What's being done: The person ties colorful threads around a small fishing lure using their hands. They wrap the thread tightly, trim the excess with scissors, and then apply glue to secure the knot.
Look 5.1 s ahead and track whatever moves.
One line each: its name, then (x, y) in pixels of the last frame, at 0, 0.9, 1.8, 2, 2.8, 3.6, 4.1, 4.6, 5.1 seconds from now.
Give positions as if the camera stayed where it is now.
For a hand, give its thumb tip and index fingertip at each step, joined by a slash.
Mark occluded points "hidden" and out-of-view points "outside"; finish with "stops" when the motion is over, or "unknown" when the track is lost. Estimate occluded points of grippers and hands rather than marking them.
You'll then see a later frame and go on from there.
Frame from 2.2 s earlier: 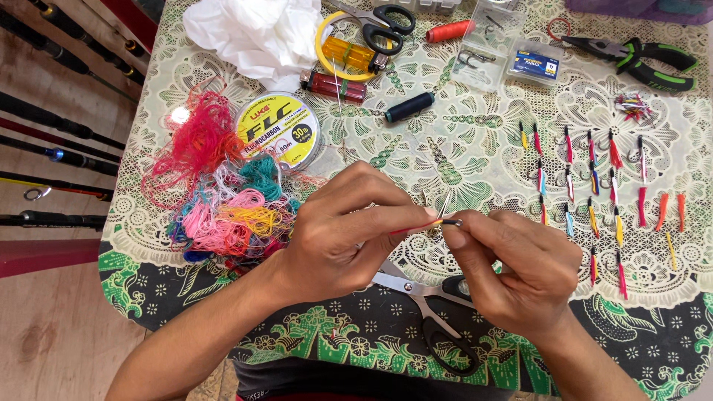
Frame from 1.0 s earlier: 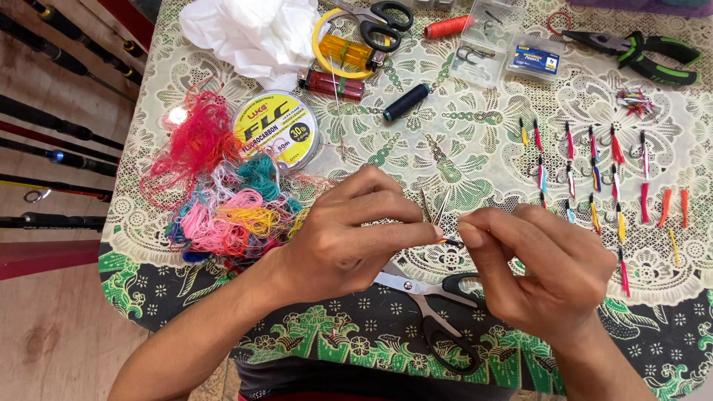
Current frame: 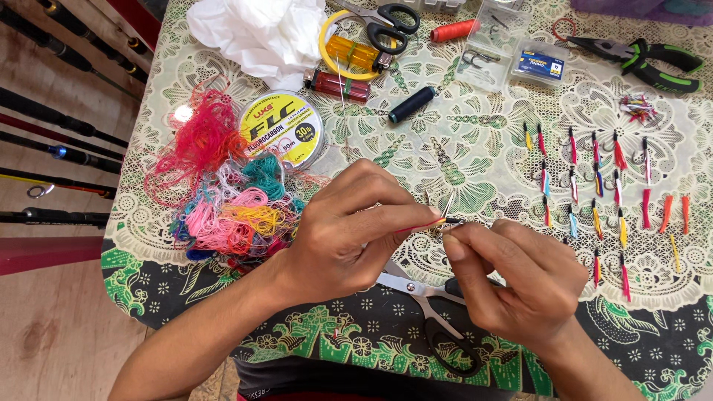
red and yellow fishing lure with dark wrapped head: (443, 221) (453, 244) (443, 223) (443, 219) (452, 243) (443, 223) (444, 223) (451, 245) (446, 233)
left hand: (415, 216)/(434, 216) (418, 233)/(447, 234) (418, 216)/(438, 218) (415, 219)/(433, 214) (416, 228)/(445, 232) (416, 217)/(436, 216) (408, 220)/(436, 216) (413, 221)/(445, 232) (424, 226)/(440, 228)
right hand: (456, 234)/(456, 238) (478, 222)/(476, 227) (451, 232)/(455, 236) (453, 236)/(453, 237) (473, 223)/(475, 225) (450, 234)/(454, 235) (465, 234)/(463, 238) (470, 225)/(471, 227) (466, 227)/(461, 228)

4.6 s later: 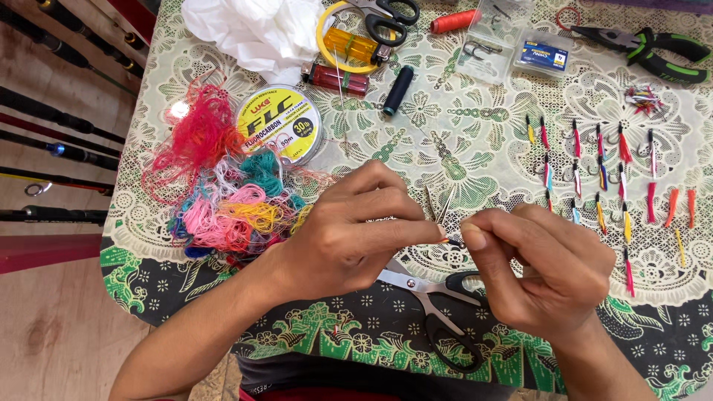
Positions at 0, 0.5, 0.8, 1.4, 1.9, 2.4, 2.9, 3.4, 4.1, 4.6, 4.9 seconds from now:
red and yellow fishing lure with dark wrapped head: (449, 242) (444, 230) (440, 220) (445, 226) (448, 244) (439, 217) (444, 225) (448, 244) (439, 220) (443, 219) (447, 236)
left hand: (411, 218)/(443, 229) (421, 222)/(438, 225) (414, 213)/(433, 213) (409, 214)/(436, 217) (411, 219)/(441, 235) (414, 212)/(430, 211) (407, 215)/(435, 216) (408, 218)/(441, 235) (417, 213)/(432, 215) (402, 211)/(434, 213) (409, 216)/(438, 229)
right hand: (469, 222)/(470, 224) (465, 223)/(460, 224) (451, 230)/(454, 232) (467, 224)/(466, 230) (471, 219)/(467, 226) (451, 230)/(452, 231) (470, 224)/(469, 228) (469, 220)/(471, 222) (452, 230)/(456, 235) (467, 230)/(468, 237) (473, 223)/(475, 225)

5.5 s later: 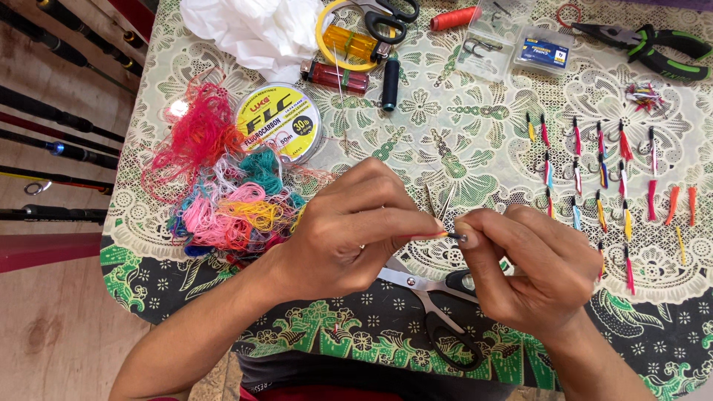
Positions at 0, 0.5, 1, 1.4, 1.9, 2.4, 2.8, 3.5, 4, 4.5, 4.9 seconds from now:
red and yellow fishing lure with dark wrapped head: (447, 235) (440, 216) (445, 221) (450, 239) (444, 230) (442, 215) (449, 235) (444, 230) (441, 216) (449, 237) (449, 244)
left hand: (414, 217)/(438, 228) (415, 211)/(430, 210) (409, 216)/(438, 214) (412, 223)/(442, 227) (420, 223)/(437, 222) (399, 208)/(432, 210) (414, 220)/(440, 226) (419, 218)/(438, 224) (413, 208)/(431, 211) (415, 220)/(443, 227) (410, 218)/(443, 235)
right hand: (466, 219)/(465, 224) (451, 229)/(452, 230) (471, 225)/(472, 233) (476, 220)/(475, 225) (462, 228)/(460, 223) (462, 232)/(462, 236) (476, 224)/(476, 226) (465, 227)/(461, 224) (459, 232)/(457, 235) (474, 221)/(475, 229) (472, 218)/(471, 226)

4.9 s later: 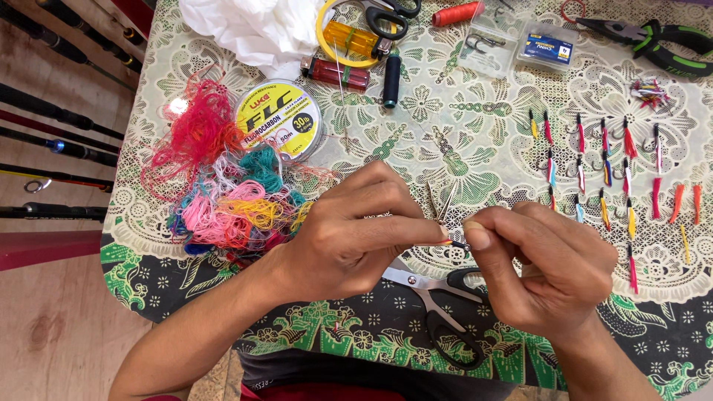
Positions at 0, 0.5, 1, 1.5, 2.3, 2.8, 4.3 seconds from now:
red and yellow fishing lure with dark wrapped head: (450, 243) (445, 226) (444, 216) (449, 231) (445, 229) (441, 213) (448, 239)
left hand: (411, 216)/(444, 234) (427, 222)/(442, 221) (414, 212)/(433, 212) (417, 217)/(442, 221) (420, 217)/(440, 223) (412, 208)/(431, 208) (411, 214)/(444, 230)
right hand: (474, 217)/(473, 225) (461, 227)/(465, 226) (458, 227)/(461, 232) (476, 224)/(477, 228) (469, 222)/(467, 220) (455, 229)/(456, 230) (471, 221)/(469, 228)

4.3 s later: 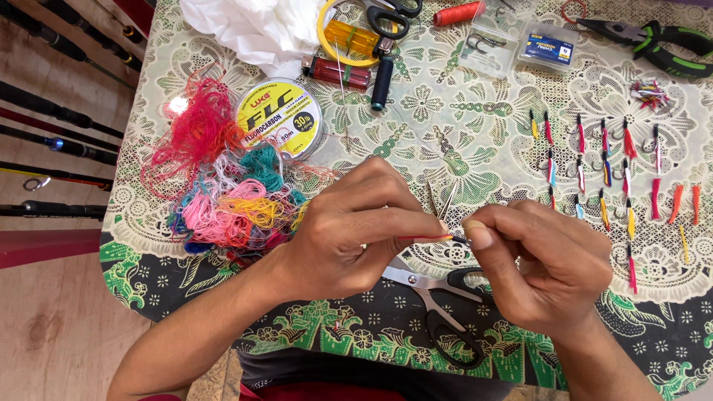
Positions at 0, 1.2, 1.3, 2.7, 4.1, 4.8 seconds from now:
red and yellow fishing lure with dark wrapped head: (449, 238) (451, 231) (453, 234) (449, 220) (444, 219) (450, 228)
left hand: (413, 214)/(446, 229) (419, 223)/(445, 221) (418, 222)/(446, 224) (409, 211)/(438, 213) (419, 212)/(436, 211) (420, 215)/(444, 222)
right hand: (472, 220)/(470, 227) (475, 223)/(477, 230) (475, 223)/(476, 229) (466, 231)/(466, 238) (455, 232)/(458, 234) (476, 227)/(476, 232)

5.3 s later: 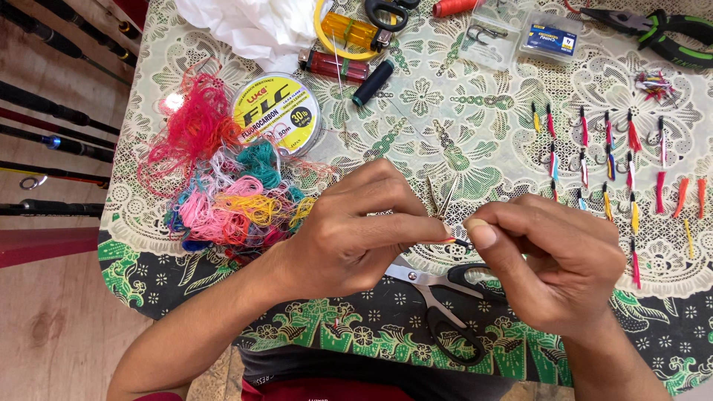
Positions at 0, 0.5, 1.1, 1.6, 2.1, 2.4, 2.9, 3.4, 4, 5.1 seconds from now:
red and yellow fishing lure with dark wrapped head: (453, 241) (449, 222) (448, 212) (449, 207) (452, 202) (448, 208) (461, 201) (453, 204) (445, 203) (441, 195)
left hand: (412, 211)/(448, 233) (421, 215)/(437, 217) (423, 217)/(440, 210) (441, 214)/(445, 203) (400, 198)/(417, 210) (450, 222)/(443, 195) (425, 177)/(430, 208) (430, 200)/(432, 195) (444, 211)/(442, 200) (427, 198)/(432, 190)
right hand: (472, 222)/(470, 226) (478, 223)/(460, 213) (470, 209)/(459, 209) (471, 198)/(465, 202) (477, 200)/(479, 191) (468, 203)/(469, 197) (487, 191)/(485, 188) (478, 195)/(472, 191) (469, 197)/(465, 196) (463, 208)/(453, 198)

